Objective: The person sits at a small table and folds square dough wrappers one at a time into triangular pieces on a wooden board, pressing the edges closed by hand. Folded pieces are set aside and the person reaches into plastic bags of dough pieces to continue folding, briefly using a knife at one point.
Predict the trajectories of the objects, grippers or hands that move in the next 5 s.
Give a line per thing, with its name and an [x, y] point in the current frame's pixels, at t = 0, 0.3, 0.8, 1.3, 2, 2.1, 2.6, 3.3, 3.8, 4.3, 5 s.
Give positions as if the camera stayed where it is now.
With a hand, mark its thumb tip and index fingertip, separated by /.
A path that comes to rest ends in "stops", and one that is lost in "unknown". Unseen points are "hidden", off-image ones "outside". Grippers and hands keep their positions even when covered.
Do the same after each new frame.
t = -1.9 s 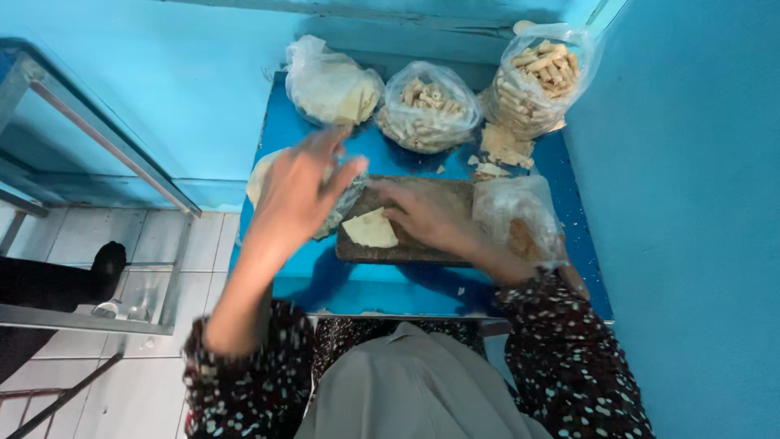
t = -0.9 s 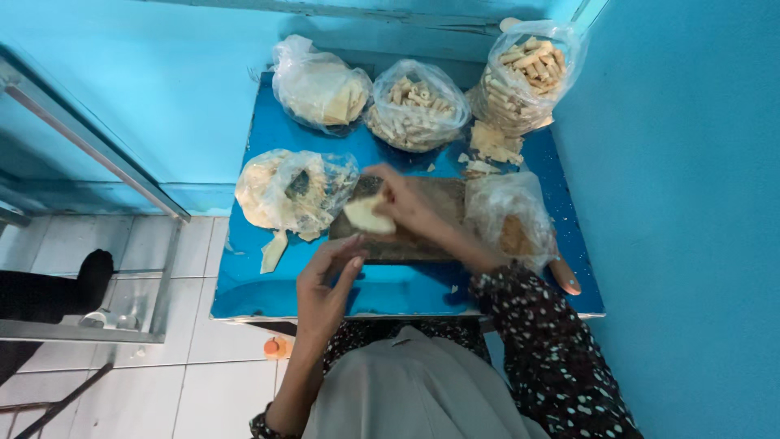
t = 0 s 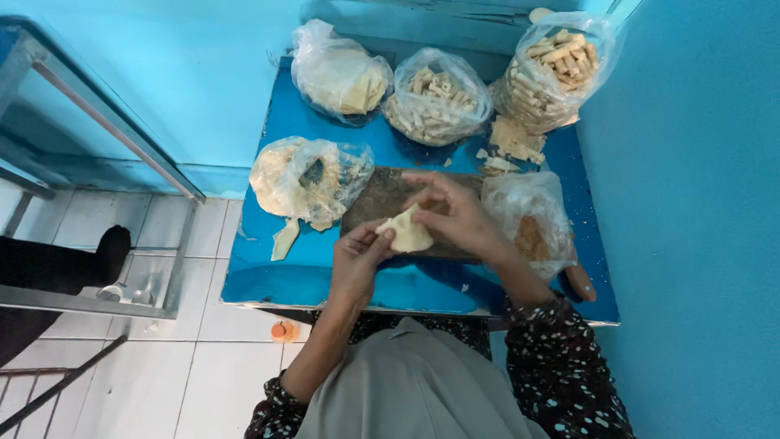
small stack of pale dough wrappers: [406, 232] [389, 225] [390, 221] [388, 220] [388, 222] [386, 220] [387, 227] [339, 230] [363, 230] [383, 233] [386, 242]
square pale dough wrapper: hidden hidden hidden hidden hidden hidden hidden [434, 184] [407, 197] stops
left hand: [391, 231]/[393, 219] [367, 226]/[379, 216] [382, 236]/[384, 220] [388, 234]/[385, 221] [385, 236]/[383, 223] [383, 236]/[381, 222] [389, 239]/[378, 222] [323, 232]/[318, 224] [338, 235]/[346, 232] [374, 237]/[377, 229] [372, 241]/[373, 231]
right hand: [413, 217]/[405, 175] [397, 226]/[395, 193] [404, 229]/[401, 197] [398, 243]/[400, 209] [403, 229]/[409, 196] [401, 234]/[409, 197] [405, 231]/[410, 198] [432, 190]/[439, 178] [425, 206]/[425, 179] [398, 237]/[407, 209] [404, 232]/[410, 198]

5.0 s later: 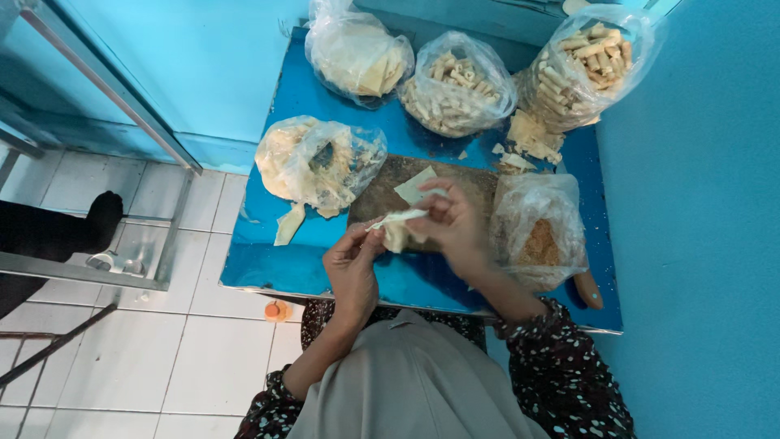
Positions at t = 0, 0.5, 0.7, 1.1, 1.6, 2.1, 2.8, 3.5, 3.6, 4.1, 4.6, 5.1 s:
small stack of pale dough wrappers: [392, 234] [354, 225] [351, 228] [357, 227] [354, 228] [368, 229] [376, 228] [403, 227] [401, 224] [342, 227] [345, 231] [421, 245]
square pale dough wrapper: [407, 216] [437, 193] [424, 198] [425, 193] [412, 203] [414, 208] [420, 202] stops
left hand: [377, 231]/[379, 221] [332, 226]/[333, 221] [331, 228]/[332, 222] [336, 227]/[337, 222] [334, 228]/[337, 221] [347, 227]/[349, 222] [362, 228]/[362, 219] [387, 235]/[386, 219] [379, 230]/[380, 218] [327, 228]/[324, 217] [328, 230]/[328, 219] [394, 243]/[399, 237]
right hand: [411, 224]/[420, 190] [433, 190]/[440, 177] [427, 208]/[440, 160] [430, 210]/[432, 173] [418, 222]/[418, 187] [430, 211]/[439, 175] [426, 210]/[435, 178] [414, 221]/[421, 192] [431, 207]/[436, 182] [433, 216]/[442, 195] [437, 221]/[453, 183] [439, 246]/[447, 202]

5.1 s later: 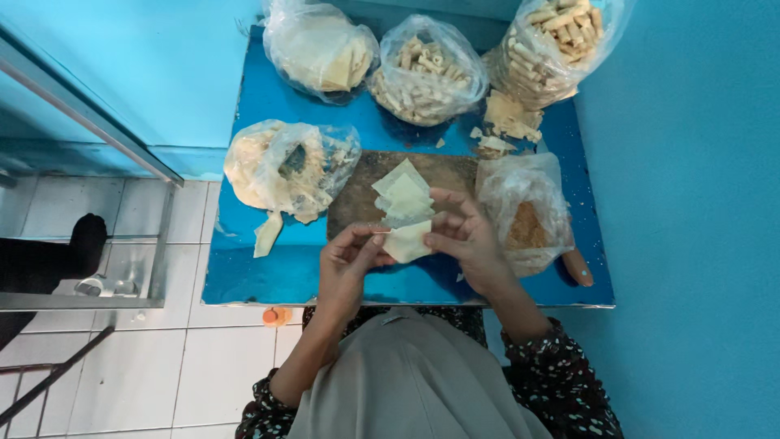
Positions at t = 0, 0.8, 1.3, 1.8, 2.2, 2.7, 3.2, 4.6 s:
small stack of pale dough wrappers: [406, 241] [412, 224] stops
left hand: [380, 240]/[386, 233] [394, 233]/[396, 205] [408, 239]/[407, 208] [415, 235]/[416, 215] [409, 228]/[409, 211] [410, 228]/[407, 216] [393, 230]/[402, 193] [408, 216]/[398, 192]
right hand: [426, 239]/[430, 193] [421, 208]/[423, 165] [325, 152]/[296, 147] [298, 141]/[302, 142] [301, 138]/[286, 140] [288, 155]/[284, 150] [448, 174]/[395, 175] [442, 165]/[413, 143]

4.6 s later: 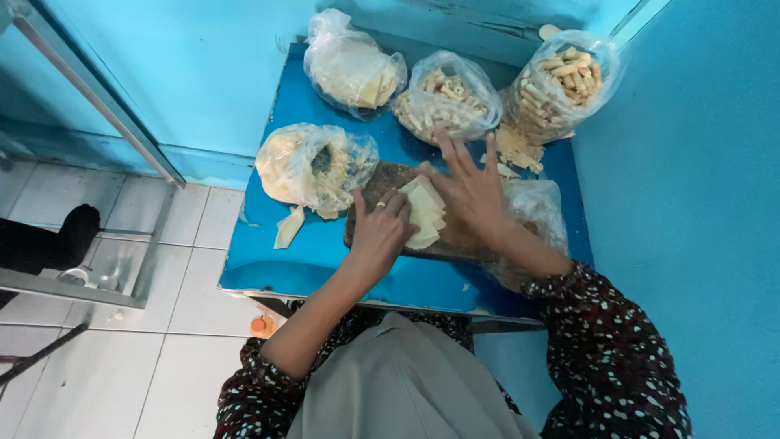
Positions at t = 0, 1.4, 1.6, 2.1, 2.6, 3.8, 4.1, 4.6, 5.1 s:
left hand: [414, 229]/[406, 206] [416, 226]/[407, 216] [417, 223]/[408, 210] [409, 228]/[405, 208] [409, 228]/[405, 214] [403, 225]/[408, 211] [411, 220]/[412, 207] [405, 225]/[394, 225] [374, 231]/[366, 224]
right hand: [450, 185]/[426, 162] [447, 188]/[421, 166] [462, 171]/[438, 154] [470, 224]/[419, 217] [457, 225]/[422, 219] [391, 142]/[322, 155] [397, 144]/[333, 159] [500, 188]/[482, 155] [528, 246]/[521, 201]

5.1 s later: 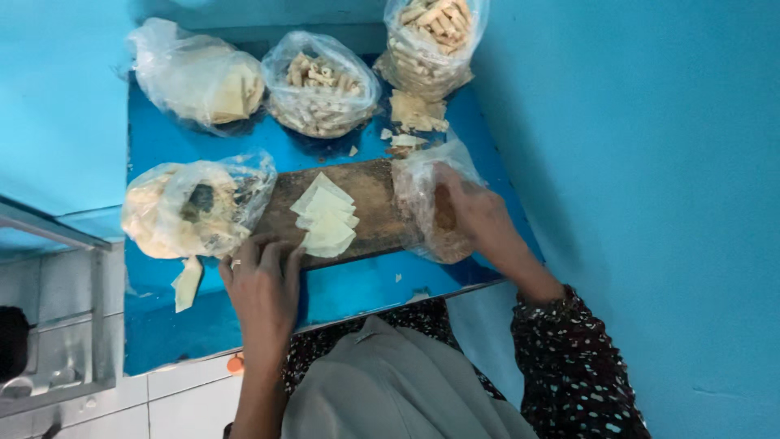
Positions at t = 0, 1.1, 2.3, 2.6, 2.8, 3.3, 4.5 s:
left hand: [298, 250]/[289, 245] [321, 251]/[312, 247] [319, 247]/[316, 243] [324, 247]/[320, 243] [319, 245]/[315, 236] [323, 245]/[323, 231] [324, 252]/[318, 245]
right hand: [466, 207]/[443, 165] [336, 245]/[331, 219] [361, 232]/[366, 201] [364, 237]/[373, 201] [363, 241]/[372, 203] [361, 237]/[368, 202] [358, 235]/[360, 211]

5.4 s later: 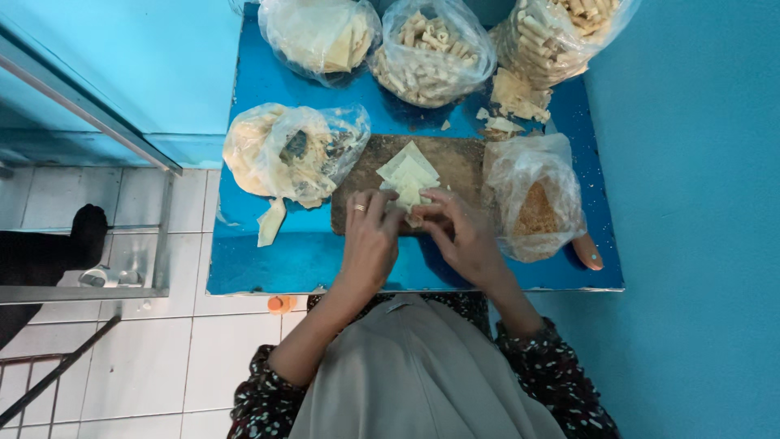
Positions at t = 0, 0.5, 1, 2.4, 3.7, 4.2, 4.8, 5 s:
small stack of pale dough wrappers: [411, 210] [411, 194] [406, 205] [408, 202] [411, 192] [411, 186] [419, 182] [419, 181]
left hand: [397, 223]/[399, 213] [401, 203]/[396, 199] [388, 212]/[389, 209] [396, 218]/[398, 200] [402, 195]/[398, 191] [404, 194]/[402, 175] [403, 192]/[400, 167] [405, 194]/[399, 168]
right hand: [424, 224]/[425, 192] [412, 199]/[412, 176] [418, 211]/[418, 198] [417, 211]/[421, 177] [417, 197]/[419, 182] [420, 188]/[419, 182] [422, 150]/[436, 128] [423, 177]/[431, 139]

